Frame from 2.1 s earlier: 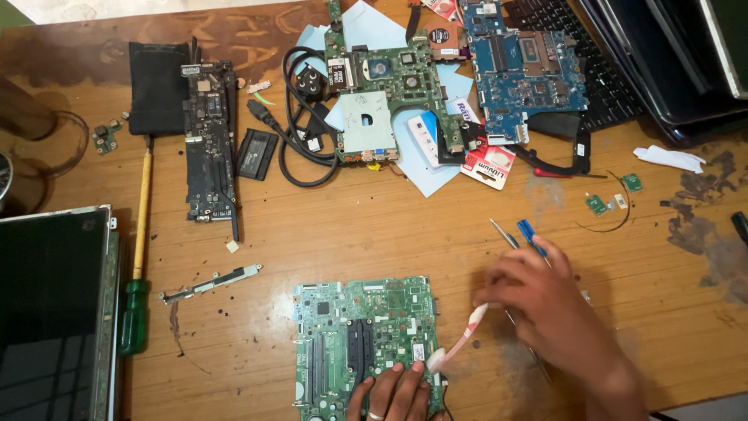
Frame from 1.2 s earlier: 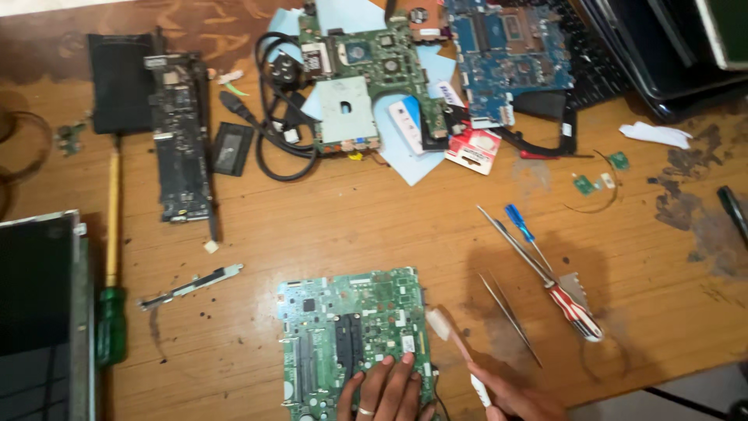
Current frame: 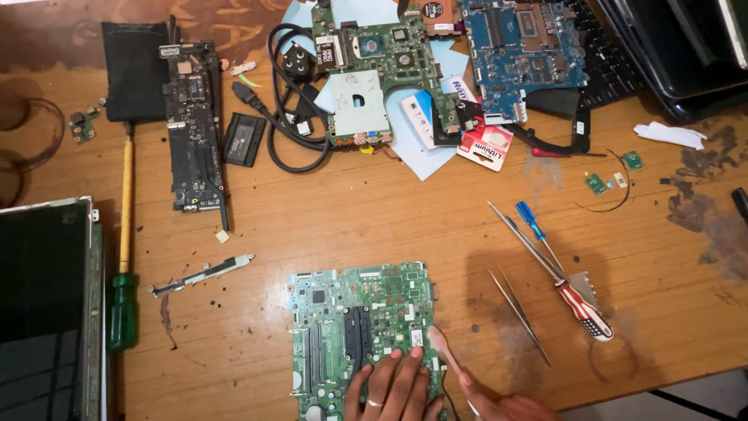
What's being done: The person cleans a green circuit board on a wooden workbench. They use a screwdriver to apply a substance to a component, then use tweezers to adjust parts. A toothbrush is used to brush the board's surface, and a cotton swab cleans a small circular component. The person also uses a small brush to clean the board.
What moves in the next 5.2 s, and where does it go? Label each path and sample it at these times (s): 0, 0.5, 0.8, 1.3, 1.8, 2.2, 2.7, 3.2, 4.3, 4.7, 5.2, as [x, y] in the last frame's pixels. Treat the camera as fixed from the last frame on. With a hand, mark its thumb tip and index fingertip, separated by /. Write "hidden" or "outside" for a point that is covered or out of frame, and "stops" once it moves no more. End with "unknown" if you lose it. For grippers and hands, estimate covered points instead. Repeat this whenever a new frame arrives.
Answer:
pink and white toothbrush: [465, 386] [463, 387] [468, 376] [469, 389] [465, 393] [462, 391] [462, 386] [462, 387] [465, 360] [463, 358] [467, 344]
right hand: [489, 418]/[471, 382] [483, 414]/[468, 382] [485, 404]/[477, 367] outside/[475, 375] outside/[472, 381] outside/[470, 383] outside/[471, 385] outside/[469, 381] [489, 384]/[473, 352] [484, 381]/[467, 346] [484, 376]/[463, 331]

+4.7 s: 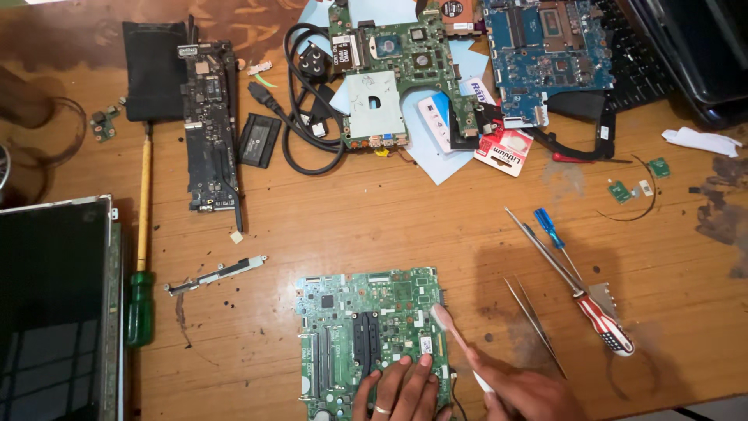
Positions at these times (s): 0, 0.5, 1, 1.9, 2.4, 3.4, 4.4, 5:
pink and white toothbrush: [475, 365] [479, 352] [454, 342] [482, 339] [431, 358] [427, 372] [432, 356] [428, 369]
left hand: [444, 402]/[426, 381] [442, 397]/[426, 382] [429, 382]/[428, 379] [429, 379]/[427, 378] stops
right hand: [495, 390]/[479, 353] [496, 384]/[475, 338] [464, 363]/[442, 325] [491, 377]/[489, 367] [439, 370]/[430, 353] [437, 388]/[426, 367] [445, 362]/[427, 350] [438, 373]/[426, 360]

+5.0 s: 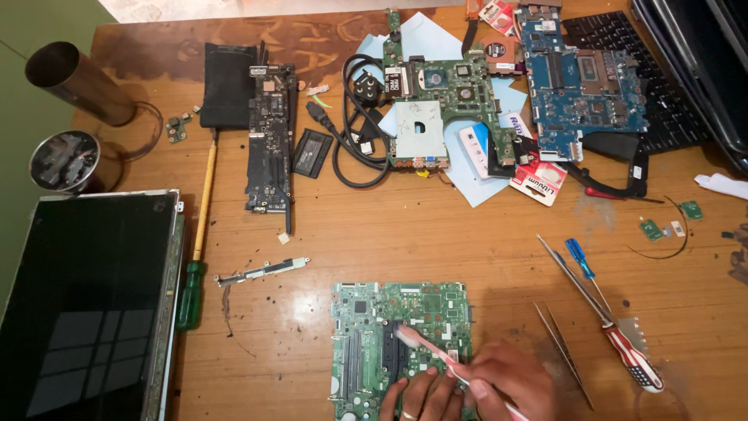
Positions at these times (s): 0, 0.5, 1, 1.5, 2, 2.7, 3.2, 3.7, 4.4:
pink and white toothbrush: [463, 373] [462, 376] [504, 360] [491, 388] [482, 389] [451, 406] [439, 420] outside [431, 413]
left hand: [462, 385]/[452, 391] [465, 384]/[454, 390] [444, 410]/[445, 412] [374, 415]/[328, 375] [369, 408]/[332, 373] [333, 405]/[317, 384] [320, 411]/[311, 395] [309, 416]/[304, 406] outside/[305, 410]
right hand: [473, 378]/[461, 365] [476, 387]/[468, 376] [517, 377]/[510, 356] [496, 405]/[490, 380] [482, 410]/[476, 396] outside/[466, 416] outside outside outside/[434, 420]

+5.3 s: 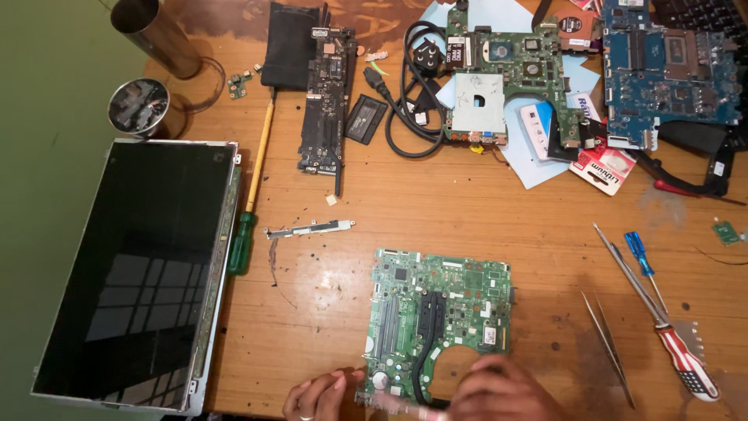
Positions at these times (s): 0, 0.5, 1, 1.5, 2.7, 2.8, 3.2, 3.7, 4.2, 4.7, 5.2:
pink and white toothbrush: [435, 414] [438, 396] [440, 401] [578, 300] [559, 296] stops
metal tweezers: [609, 347] [609, 347] [609, 347] hidden [654, 334] [636, 355] [580, 320] [561, 330] stops
thin metal pry tool: [637, 280] [637, 280] [637, 280] [637, 280] [637, 280] [637, 280] [637, 280] [638, 267] [642, 286] [556, 308] [402, 325]
left hand: [351, 384]/[338, 380] outside/[299, 402] outside/[312, 391] [356, 385]/[335, 369] [391, 403]/[372, 379] [392, 404]/[373, 380] [389, 398]/[372, 379] [388, 397]/[371, 378] [390, 399]/[374, 377] [373, 401]/[354, 376] [359, 387]/[360, 374]
right hand: outside/[457, 409] [450, 416]/[441, 395] [453, 412]/[448, 405] [589, 341]/[584, 303] [654, 357]/[644, 327] [620, 345]/[618, 318] [626, 325]/[604, 285] [647, 291]/[660, 292] [659, 291]/[665, 289] [558, 316]/[551, 309] [406, 317]/[398, 321]

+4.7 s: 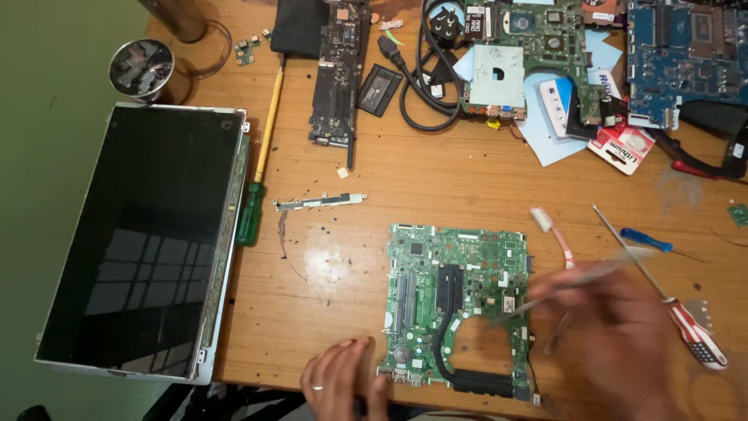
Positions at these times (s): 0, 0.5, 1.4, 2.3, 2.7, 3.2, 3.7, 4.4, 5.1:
thin metal pry tool: [570, 284] [414, 297] [325, 382] [320, 365] [323, 363] [324, 354] [326, 349] [329, 342] [320, 350]
left hand: [380, 371]/[361, 346] [368, 356]/[370, 344] [296, 403]/[316, 377] [305, 356]/[312, 358] [316, 355]/[318, 361] [315, 343]/[320, 352] [316, 341]/[321, 344] [318, 330]/[319, 333] [307, 339]/[307, 342]
right hand: [572, 291]/[566, 285] [420, 288]/[411, 292] [409, 394]/[396, 384] [425, 382]/[427, 371] [422, 382]/[425, 368] stops

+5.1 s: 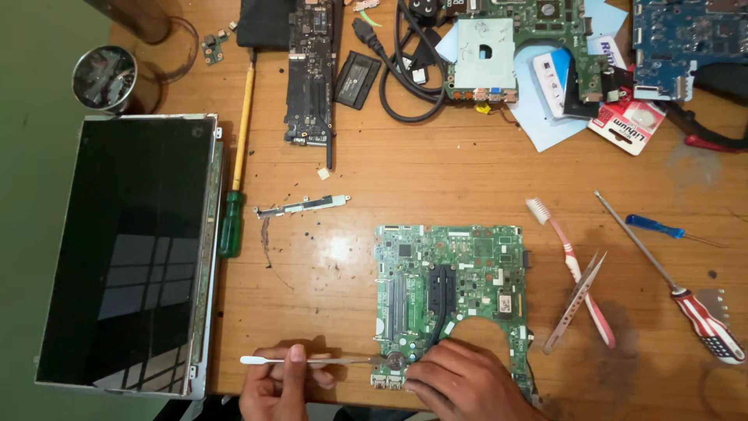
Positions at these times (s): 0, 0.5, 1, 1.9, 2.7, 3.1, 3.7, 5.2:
metal tweezers: [575, 303] [575, 303] [575, 303] [575, 303] [575, 303] [575, 303] [575, 303] [622, 288]
thin metal pry tool: [313, 360] [313, 361] [313, 362] [334, 372] [307, 344] [321, 313] stops
silver coin cell battery: [395, 360] [395, 360] [395, 360] [401, 347] [403, 345] [409, 340] [424, 370] [418, 373]
left hand: [300, 349]/[301, 352] [299, 350]/[302, 354] [303, 351]/[303, 355] [326, 364]/[325, 365] [294, 340]/[293, 328] [321, 341]/[315, 342] [425, 381]/[421, 351] [421, 384]/[415, 353]
right hand: [412, 392]/[415, 376] [410, 392]/[414, 377] [412, 392]/[413, 377] [409, 386]/[407, 348] [409, 368]/[401, 350] [416, 356]/[411, 344] [438, 381]/[437, 369] [619, 287]/[640, 268]

